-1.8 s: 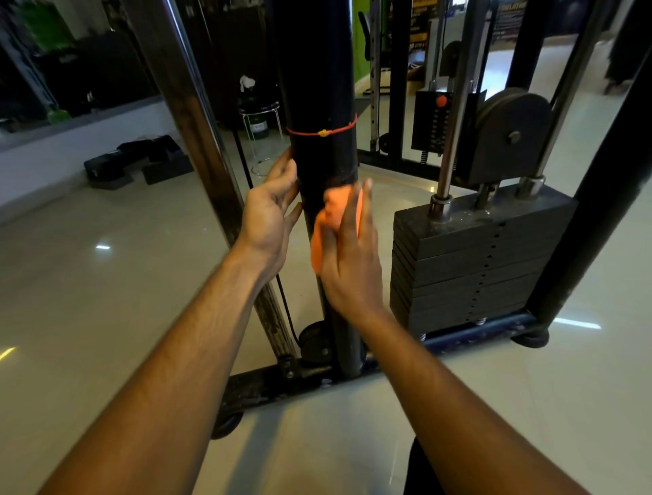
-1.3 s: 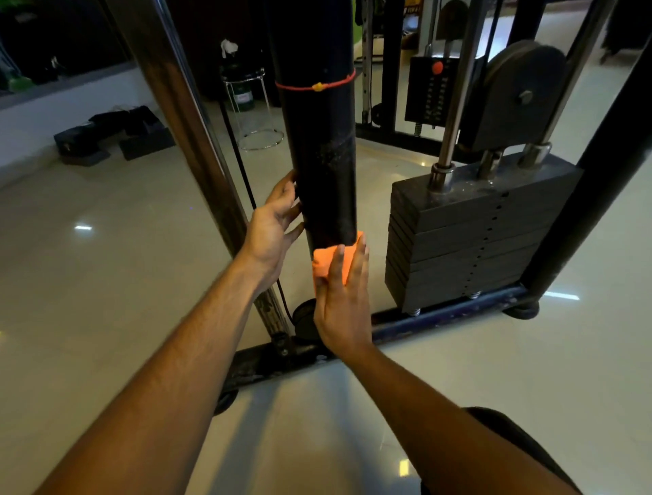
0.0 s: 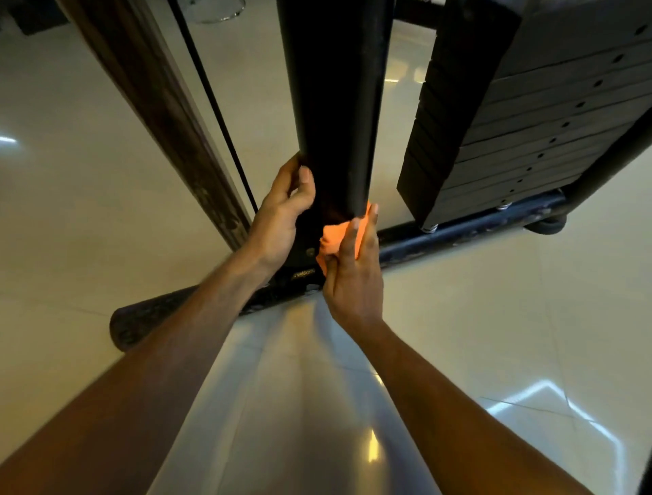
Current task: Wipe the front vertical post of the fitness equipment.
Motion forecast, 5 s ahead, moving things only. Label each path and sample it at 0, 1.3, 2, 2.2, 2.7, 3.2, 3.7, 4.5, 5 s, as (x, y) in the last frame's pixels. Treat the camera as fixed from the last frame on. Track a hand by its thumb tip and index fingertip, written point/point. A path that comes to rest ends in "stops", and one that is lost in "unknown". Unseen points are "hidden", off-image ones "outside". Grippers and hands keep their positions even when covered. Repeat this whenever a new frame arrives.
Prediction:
orange cleaning cloth: (343, 238) (362, 263) (356, 270) (351, 287) (309, 290) (306, 288) (304, 284) (293, 281) (300, 298)
left hand: (307, 174)/(317, 159) (304, 278)/(295, 242) (300, 310)/(295, 277) (290, 319)/(287, 287) (253, 313)/(241, 295) (249, 308)/(244, 291) (249, 305)/(242, 281) (249, 305)/(242, 278) (236, 317)/(230, 289)
right hand: (324, 250)/(363, 211) (345, 281)/(365, 249) (343, 274)/(371, 250) (348, 285)/(375, 258) (287, 300)/(301, 271) (295, 312)/(288, 281) (291, 300)/(288, 269) (274, 289)/(288, 265) (287, 315)/(284, 286)

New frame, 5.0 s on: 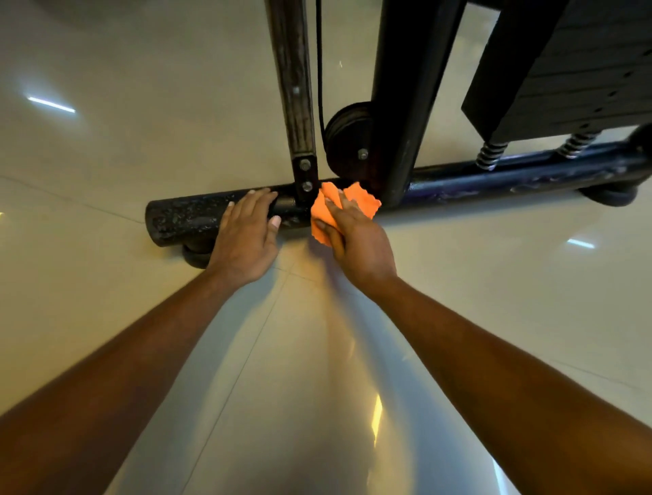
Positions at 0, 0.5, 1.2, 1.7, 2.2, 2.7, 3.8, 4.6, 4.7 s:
orange cleaning cloth: (342, 209) (262, 207) (244, 204) (185, 208) (176, 210) (185, 207) (259, 200) (332, 229) (363, 225)
left hand: (275, 216)/(272, 189) (201, 234)/(198, 212) (186, 219)/(172, 198) (99, 210)/(155, 212) (75, 213)/(155, 213) (145, 219)/(158, 216) (209, 231)/(196, 197) (294, 244)/(280, 201) (322, 246)/(313, 204)
right hand: (327, 223)/(328, 195) (260, 236)/(246, 195) (217, 217)/(214, 190) (159, 225)/(156, 195) (149, 227)/(150, 196) (160, 225)/(161, 195) (249, 224)/(235, 190) (335, 246)/(322, 213) (362, 238)/(353, 206)

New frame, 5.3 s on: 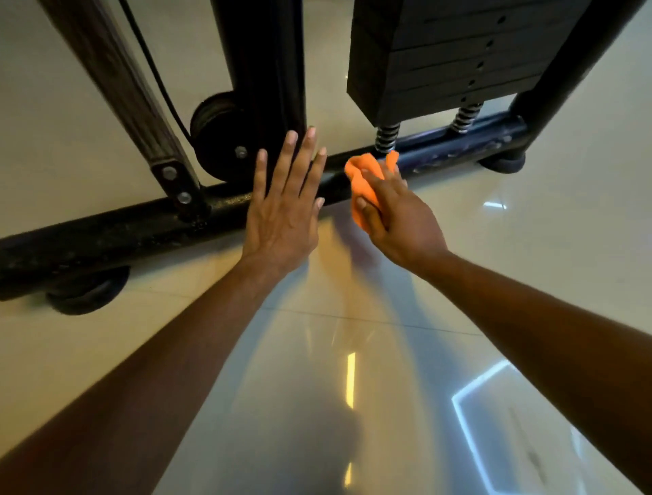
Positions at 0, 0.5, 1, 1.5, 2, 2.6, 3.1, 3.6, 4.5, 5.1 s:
orange cleaning cloth: (370, 184) (359, 160) (346, 167) (354, 159) (437, 182) (440, 148) (431, 146) (441, 145) (432, 149) (534, 136)
left hand: (318, 197)/(313, 143) (303, 198)/(305, 155) (303, 185)/(304, 138) (299, 183)/(309, 136) (369, 203)/(370, 159) (391, 166)/(364, 150) (390, 161)/(364, 150) (392, 163)/(362, 155) (387, 177)/(367, 145) (475, 171)/(458, 137)
right hand: (359, 196)/(361, 159) (344, 176)/(350, 144) (319, 185)/(322, 151) (341, 179)/(335, 141) (433, 196)/(425, 162) (421, 163)/(431, 129) (418, 165)/(414, 129) (431, 152)/(438, 120) (411, 167)/(411, 135) (532, 145)/(512, 124)

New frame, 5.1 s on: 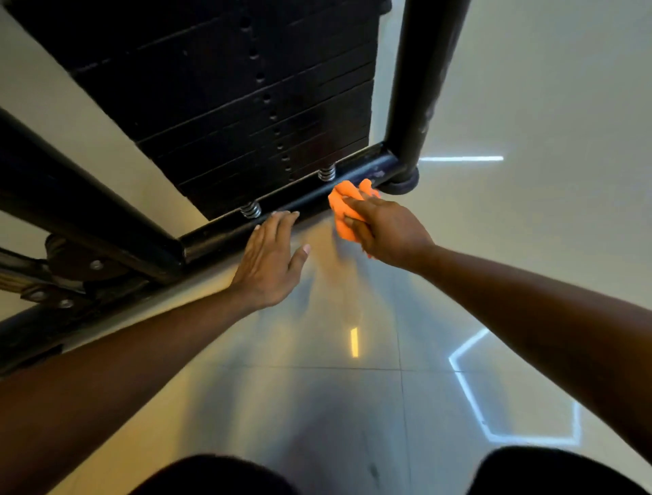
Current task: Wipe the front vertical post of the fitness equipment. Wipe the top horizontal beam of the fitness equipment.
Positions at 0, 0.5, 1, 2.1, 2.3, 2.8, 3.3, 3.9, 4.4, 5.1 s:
orange cleaning cloth: (352, 207) (364, 162) (361, 176) (368, 173) (363, 170) (373, 165) (360, 172) (371, 172) (387, 204) hidden
left hand: (306, 245)/(294, 212) (319, 196)/(301, 180) (321, 202)/(307, 180) (322, 199)/(307, 178) (327, 196)/(309, 176) (323, 198)/(308, 177) (320, 198)/(308, 176) (322, 200)/(309, 178) (322, 230)/(314, 203) unknown
right hand: (348, 218)/(335, 196) (346, 178)/(347, 153) (351, 196)/(351, 165) (344, 192)/(355, 159) (352, 188)/(351, 159) (360, 176)/(361, 148) (341, 197)/(342, 166) (360, 187)/(362, 156) (376, 217)/(374, 191) unknown

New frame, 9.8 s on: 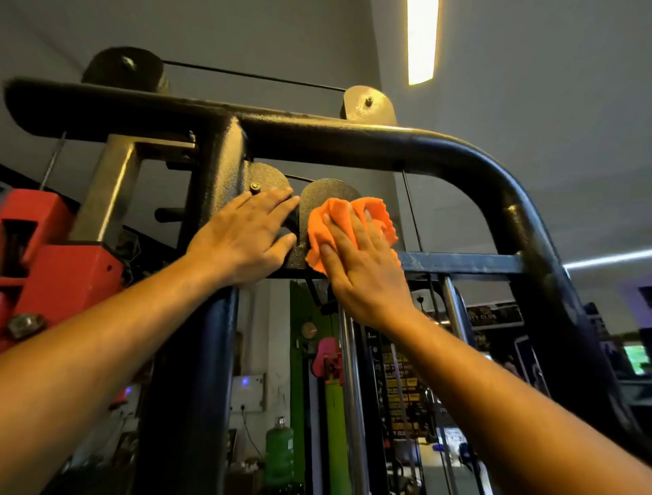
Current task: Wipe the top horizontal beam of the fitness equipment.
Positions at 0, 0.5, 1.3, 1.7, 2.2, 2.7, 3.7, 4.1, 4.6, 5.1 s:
orange cleaning cloth: (350, 233) (413, 253) (477, 264) (490, 255) (471, 258) (458, 257) (538, 290) (591, 247) (547, 238) (540, 233)
left hand: (298, 235)/(297, 192) (342, 262)/(347, 226) (399, 270)/(400, 239) (405, 264)/(405, 241) (406, 251)/(400, 224) (407, 263)/(404, 237) (478, 279)/(477, 247) (514, 256)/(507, 239) (528, 225)/(515, 222) (505, 189)/(520, 199)
right hand: (324, 245)/(331, 207) (387, 267)/(394, 227) (463, 259)/(457, 238) (480, 271)/(482, 235) (442, 250)/(438, 225) (431, 261)/(423, 235) (522, 288)/(509, 260) (547, 242)/(545, 220) (537, 238)/(542, 210) (528, 237)/(541, 204)

